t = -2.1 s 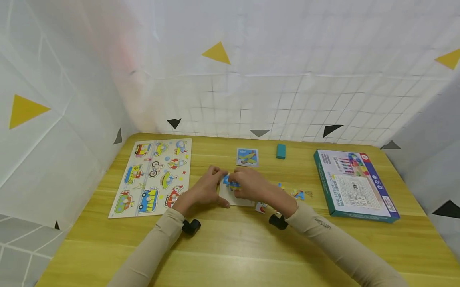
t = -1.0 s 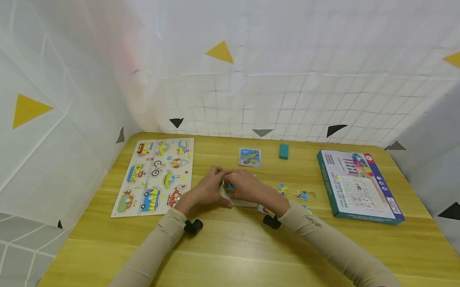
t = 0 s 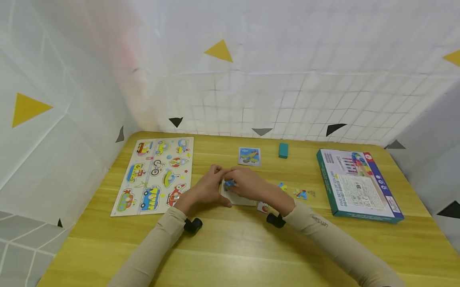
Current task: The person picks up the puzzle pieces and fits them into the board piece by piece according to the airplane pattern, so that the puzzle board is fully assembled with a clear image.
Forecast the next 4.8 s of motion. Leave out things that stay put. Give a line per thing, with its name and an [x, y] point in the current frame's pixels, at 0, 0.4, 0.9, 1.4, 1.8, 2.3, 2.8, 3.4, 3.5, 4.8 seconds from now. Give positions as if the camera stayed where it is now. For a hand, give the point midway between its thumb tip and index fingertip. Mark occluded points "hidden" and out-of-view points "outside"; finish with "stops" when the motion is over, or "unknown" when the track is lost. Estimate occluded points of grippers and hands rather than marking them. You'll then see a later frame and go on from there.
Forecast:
yellow and blue airplane-body jigsaw piece: [282, 187] [282, 187] [282, 187] [282, 187] [282, 187] [281, 188] [281, 188] [277, 184] [276, 184] [252, 185]
right hand: [231, 186] [245, 183] [258, 180] [268, 181] [278, 187] [282, 190] [282, 191] [278, 189] [276, 189] [255, 189]

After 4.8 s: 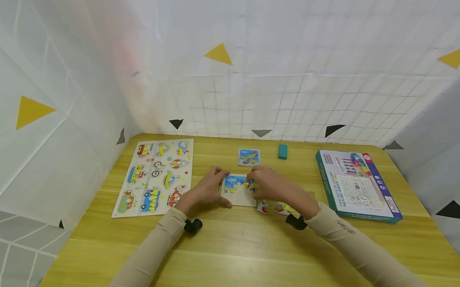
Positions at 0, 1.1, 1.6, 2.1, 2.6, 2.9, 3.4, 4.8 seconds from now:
yellow and blue airplane-body jigsaw piece: [252, 186] [242, 186] [237, 188] stops
right hand: [254, 189] [244, 191] [241, 192] [240, 192] [240, 192] [240, 193] [240, 193] [267, 179]

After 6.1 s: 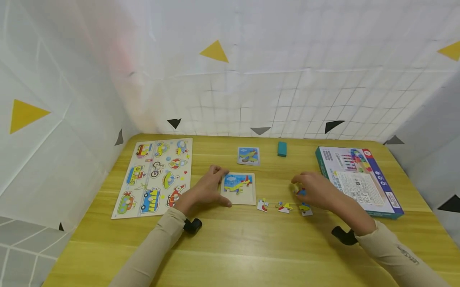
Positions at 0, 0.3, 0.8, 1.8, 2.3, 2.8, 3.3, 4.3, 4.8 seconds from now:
mostly blue jigsaw piece: [301, 192] [301, 192] [299, 192] [282, 182] [270, 181] [263, 183] [255, 183] [249, 187] [247, 188]
right hand: [299, 191] [299, 193] [299, 194] [283, 184] [272, 184] [265, 185] [258, 186] [250, 189] [249, 190]

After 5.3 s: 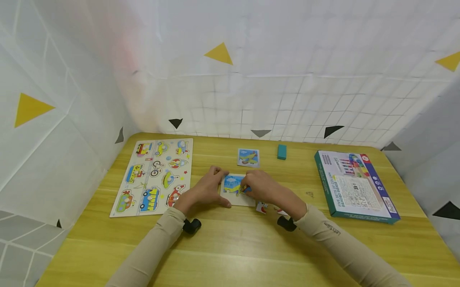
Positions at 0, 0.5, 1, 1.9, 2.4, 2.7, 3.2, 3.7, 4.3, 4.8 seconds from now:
white and red jigsaw piece: [262, 207] [262, 207] [262, 207] [262, 207] [260, 206] [260, 206] [261, 204] [261, 202] [260, 201] [260, 197]
right hand: [247, 192] [249, 192] [248, 193] [256, 191] [265, 205] [265, 209] [264, 206] [263, 205] [265, 204] [262, 201]

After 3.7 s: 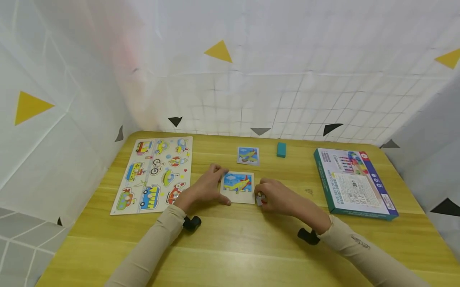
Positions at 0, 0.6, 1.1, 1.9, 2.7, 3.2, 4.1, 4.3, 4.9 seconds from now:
white and red jigsaw piece: [260, 199] [260, 198] [259, 195] [248, 191] [234, 193] [230, 194] stops
right hand: [262, 202] [265, 202] [261, 198] [249, 195] [238, 196] [233, 196] [231, 200] [231, 200] [233, 197]

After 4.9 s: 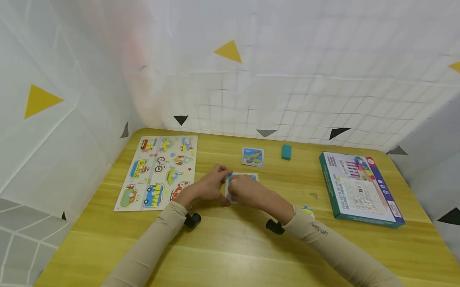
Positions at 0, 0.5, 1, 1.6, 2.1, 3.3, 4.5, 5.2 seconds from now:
yellow, red and white jigsaw piece: hidden hidden hidden hidden hidden [286, 208] [284, 204] [273, 197]
right hand: [237, 198] [234, 200] [235, 199] [233, 198] [247, 187] [283, 204] [284, 207] [273, 202]

